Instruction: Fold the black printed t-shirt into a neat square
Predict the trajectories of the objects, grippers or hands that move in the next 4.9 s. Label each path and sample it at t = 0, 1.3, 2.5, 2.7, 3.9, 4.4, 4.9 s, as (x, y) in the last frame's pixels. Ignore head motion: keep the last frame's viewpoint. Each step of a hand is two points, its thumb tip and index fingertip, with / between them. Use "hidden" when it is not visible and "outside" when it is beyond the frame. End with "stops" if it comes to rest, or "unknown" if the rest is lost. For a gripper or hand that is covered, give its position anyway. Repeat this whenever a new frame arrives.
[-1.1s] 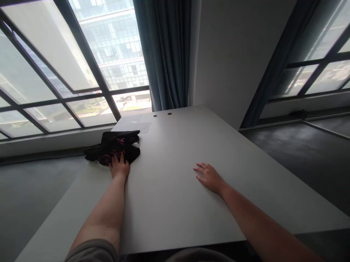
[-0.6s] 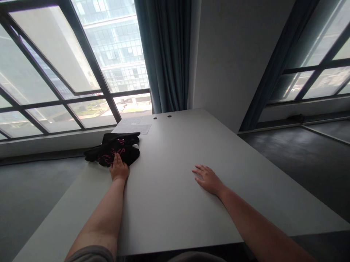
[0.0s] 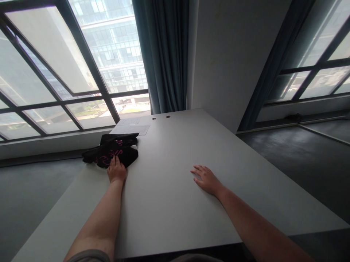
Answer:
black t-shirt with pink print: (112, 151) (111, 157) (114, 160) (113, 160) (115, 161) (129, 172) (131, 171)
left hand: (121, 163)/(117, 156) (126, 171)/(125, 168) (129, 171)/(126, 170) (131, 171)/(128, 168) (130, 170)/(129, 168) (154, 179)/(155, 178) (148, 175)/(146, 166)

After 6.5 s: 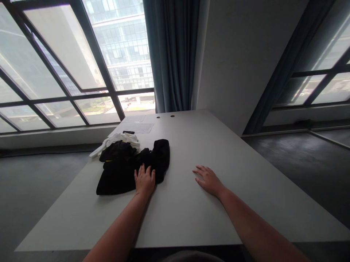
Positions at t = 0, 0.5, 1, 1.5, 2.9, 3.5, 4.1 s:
black t-shirt with pink print: (136, 168) (135, 168) (135, 169) (137, 171) (140, 165) (144, 175) (145, 173)
left hand: (153, 171)/(150, 167) (152, 171)/(153, 167) (150, 171)/(143, 161) (159, 174)/(156, 162) (149, 169)/(148, 166) (168, 180)/(167, 184) (160, 174)/(159, 161)
right hand: (197, 178)/(193, 171) (197, 178)/(193, 171) (197, 178)/(193, 171) (194, 177)/(190, 171) (176, 177)/(171, 172) (183, 171)/(179, 165) (174, 183)/(176, 185)

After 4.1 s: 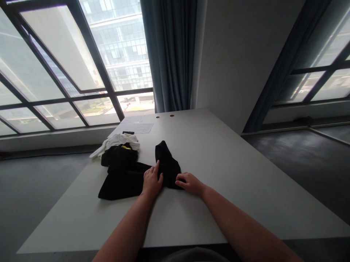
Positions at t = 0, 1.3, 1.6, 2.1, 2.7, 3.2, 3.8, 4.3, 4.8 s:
black t-shirt with pink print: (145, 173) (146, 180) (147, 180) (156, 173) (168, 172) (177, 169) (182, 169) (182, 169) (185, 170)
left hand: (160, 174)/(159, 161) (166, 189)/(165, 186) (171, 190)/(167, 188) (169, 183)/(169, 172) (166, 183)/(165, 170) (165, 182)/(162, 169) (164, 181)/(162, 170) (163, 180)/(161, 171) (166, 182)/(164, 181)
right hand: (175, 182)/(177, 185) (176, 193)/(171, 179) (181, 191)/(176, 185) (206, 176)/(200, 173) (230, 170)/(225, 167) (248, 165)/(244, 161) (223, 166)/(219, 162) (217, 166)/(217, 164) (212, 164)/(214, 159)

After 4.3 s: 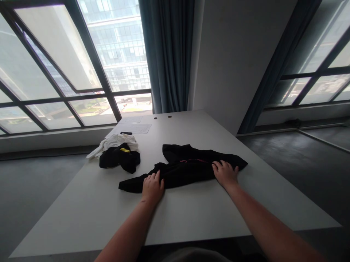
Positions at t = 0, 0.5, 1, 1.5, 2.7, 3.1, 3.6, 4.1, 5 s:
black t-shirt with pink print: (180, 168) (183, 170) (181, 169) (185, 170) (183, 174) (181, 175) stops
left hand: (162, 179)/(160, 171) (165, 181)/(162, 180) (170, 186)/(165, 181) (187, 195)/(184, 197) (177, 152)/(169, 148) (168, 151)/(163, 147) (164, 150)/(159, 147) (161, 151)/(159, 149) (168, 172)/(168, 172)
right hand: (213, 165)/(213, 163) (208, 163)/(211, 159) (198, 156)/(201, 151) (193, 152)/(195, 148) (194, 152)/(194, 148) (194, 152)/(196, 151) (197, 151)/(199, 155) (211, 156)/(211, 161) (206, 158)/(206, 156)

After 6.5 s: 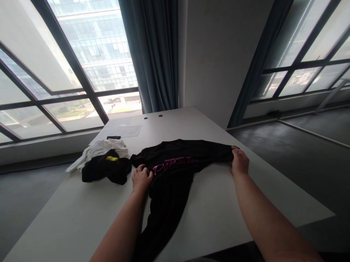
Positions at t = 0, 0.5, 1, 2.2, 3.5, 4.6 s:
left hand: (151, 172)/(149, 174) (151, 172)/(149, 173) (151, 172)/(149, 173) (131, 179)/(129, 184) (167, 145)/(162, 139) (170, 147)/(170, 146)

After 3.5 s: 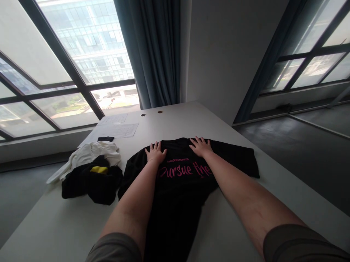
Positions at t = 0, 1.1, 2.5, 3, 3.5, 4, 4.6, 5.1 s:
black t-shirt with pink print: (179, 189) (178, 188) (180, 189) (179, 188) (179, 188) (178, 187) (177, 191) (181, 197)
left hand: (166, 149)/(161, 142) (170, 152)/(170, 151) (163, 148)/(158, 143) unknown
right hand: (190, 145)/(191, 139) (186, 151)/(181, 145) (188, 147)/(188, 140) (196, 149)/(195, 145) (228, 157)/(229, 151) (226, 151)/(230, 146) (233, 153)/(228, 151) (197, 208)/(187, 194)

